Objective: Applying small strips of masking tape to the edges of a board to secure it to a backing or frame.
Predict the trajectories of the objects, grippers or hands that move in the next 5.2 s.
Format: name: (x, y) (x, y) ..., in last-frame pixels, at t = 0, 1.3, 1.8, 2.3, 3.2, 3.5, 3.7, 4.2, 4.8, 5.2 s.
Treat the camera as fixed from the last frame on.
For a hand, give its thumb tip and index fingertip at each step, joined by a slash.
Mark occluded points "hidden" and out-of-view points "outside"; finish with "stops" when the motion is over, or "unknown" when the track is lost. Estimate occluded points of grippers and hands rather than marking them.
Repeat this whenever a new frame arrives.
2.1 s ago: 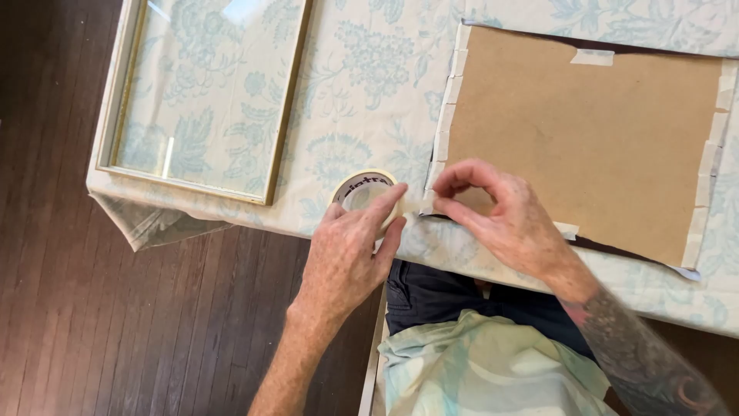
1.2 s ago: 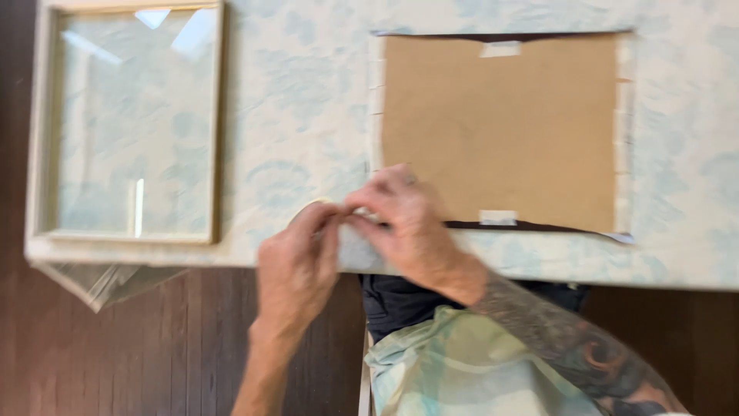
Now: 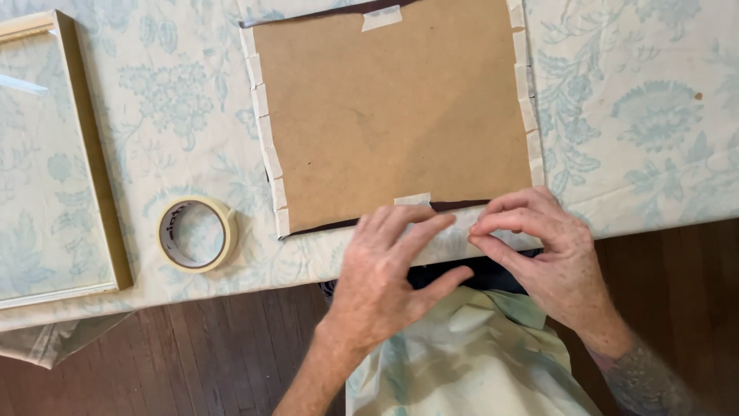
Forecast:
small strip of masking tape: (466, 236) (444, 197) stops
left hand: (472, 268)/(452, 217) (433, 196)/(445, 179) (426, 203)/(437, 188) (427, 197)/(437, 195) stops
right hand: (473, 235)/(475, 234) (451, 199)/(454, 190) (454, 203)/(453, 189) (457, 195)/(464, 191) (450, 199)/(458, 193) stops

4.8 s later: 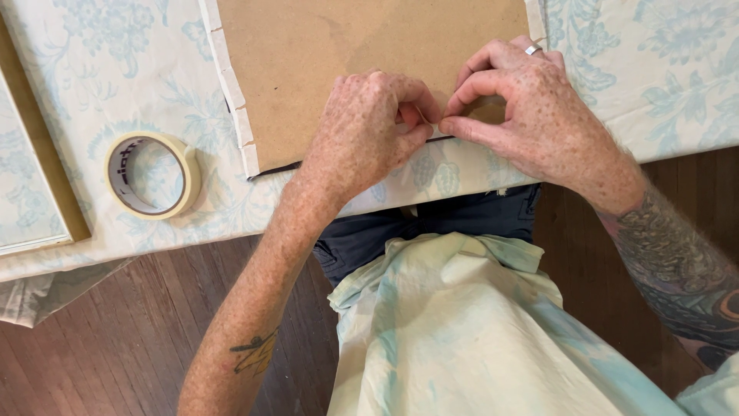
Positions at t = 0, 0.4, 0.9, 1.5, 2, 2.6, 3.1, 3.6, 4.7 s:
left hand: (426, 130)/(434, 126) (423, 128)/(432, 128) (415, 124)/(425, 123) (433, 135)/(425, 116) (401, 130)/(432, 117) (427, 138)/(430, 121) (432, 129)/(430, 129) stops
right hand: (442, 129)/(453, 120) (440, 131)/(452, 117) (438, 132)/(451, 117) (433, 137)/(448, 116) (475, 132)/(453, 117) (449, 133)/(453, 123) (443, 140)/(453, 126) (446, 137)/(460, 120) (442, 132)/(468, 119)

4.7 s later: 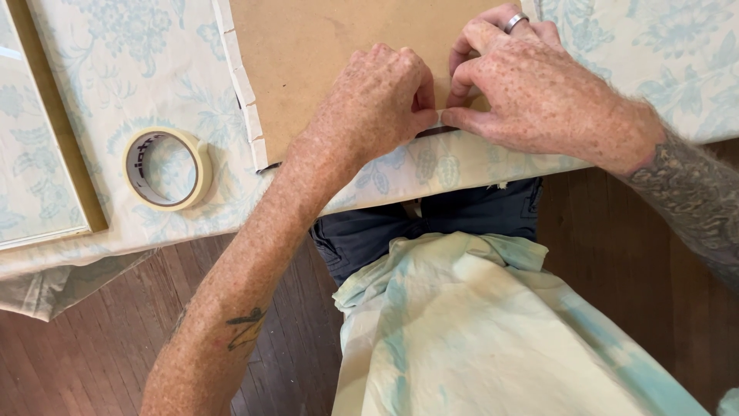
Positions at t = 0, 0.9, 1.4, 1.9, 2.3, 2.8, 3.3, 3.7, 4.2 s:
brown backing board with dark print: (380, 32) (380, 32) (380, 32) (380, 32) (380, 32) (380, 32) (380, 32) (380, 32) outside
small strip of masking tape: (439, 118) (438, 120) (438, 119) (437, 122) (442, 122) (439, 120) (446, 116) (446, 116) (460, 43)
left hand: (431, 114)/(422, 121) (424, 123)/(420, 125) (440, 125)/(420, 123) (431, 117)/(414, 97) (427, 133)/(399, 77) (437, 125)/(405, 79) (281, 133)/(232, 95) (272, 111)/(233, 88) (85, 36)/(123, 26)
right hand: (443, 121)/(468, 109) (442, 125)/(468, 111) (439, 123)/(469, 111) (441, 123)/(470, 97) (456, 119)/(479, 90) (446, 118)/(473, 94) (558, 86)/(566, 34) (586, 65)/(579, 31) (605, 50)/outside

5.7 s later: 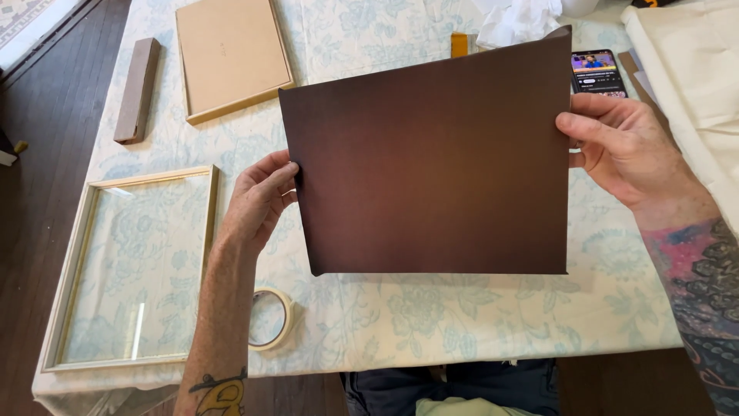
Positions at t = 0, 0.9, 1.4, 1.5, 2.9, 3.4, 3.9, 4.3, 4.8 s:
roll of masking tape: (263, 318) (263, 318) (263, 318) (263, 318) (259, 319) (263, 335) (272, 331) (277, 329) (265, 326)
brown backing board with dark print: (433, 168) (427, 252) (421, 250) stops
small strip of masking tape: hidden hidden hidden hidden hidden (304, 320) (320, 309) (323, 308) (296, 320)
left hand: (296, 167)/(299, 157) (325, 283)/(329, 269) (293, 311)/(335, 270) (388, 351)/(407, 315) (276, 348)/(276, 325) (291, 341)/(289, 303) (306, 321)/(308, 307) (308, 315)/(311, 311) (287, 311)/(295, 308)
right hand: (563, 121)/(550, 105) (548, 276)/(526, 272) (544, 290)/(518, 282) (516, 332)/(493, 306) (294, 316)/(277, 297) (313, 320)/(302, 300) (315, 318)/(306, 306) (314, 317)/(310, 309) (289, 326)/(284, 325)

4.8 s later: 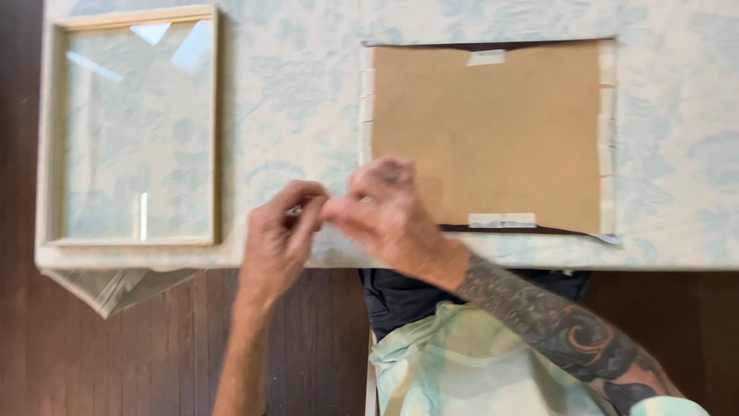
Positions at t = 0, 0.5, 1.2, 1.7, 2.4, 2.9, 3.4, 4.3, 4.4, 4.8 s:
roll of masking tape: (296, 215) (287, 187) stops
small strip of masking tape: (335, 210) (443, 319) (465, 240) (464, 220) (454, 225) stops
left hand: (321, 200)/(330, 199) (325, 186)/(306, 149) (461, 242)/(461, 236) (457, 217)/(455, 219) (440, 225)/(448, 198) (438, 223)/(448, 193) (436, 221)/(450, 193) (437, 224)/(450, 192) (438, 223)/(451, 193) (448, 224)/(451, 194)
right hand: (326, 217)/(321, 215) (435, 330)/(421, 283) (472, 245)/(470, 235) (469, 221)/(467, 213) (461, 226)/(471, 221) (464, 223)/(472, 219) (463, 223)/(471, 219) (458, 227)/(471, 220) stops

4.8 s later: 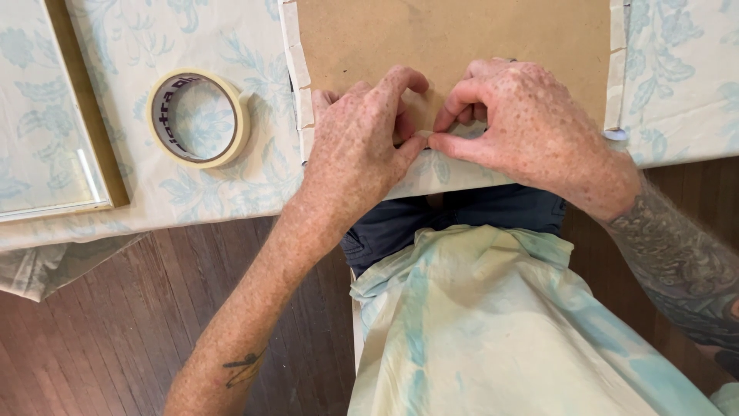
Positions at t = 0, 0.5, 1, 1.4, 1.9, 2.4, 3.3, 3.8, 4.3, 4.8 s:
left hand: (419, 141)/(420, 98) (402, 149)/(424, 114) (421, 147)/(420, 133) (419, 136)/(414, 135) (419, 134)/(406, 139) (407, 123)/(396, 138) (413, 132)/(407, 137) (402, 132)/(402, 138) (400, 135)/(399, 135) (404, 136)/(401, 130)

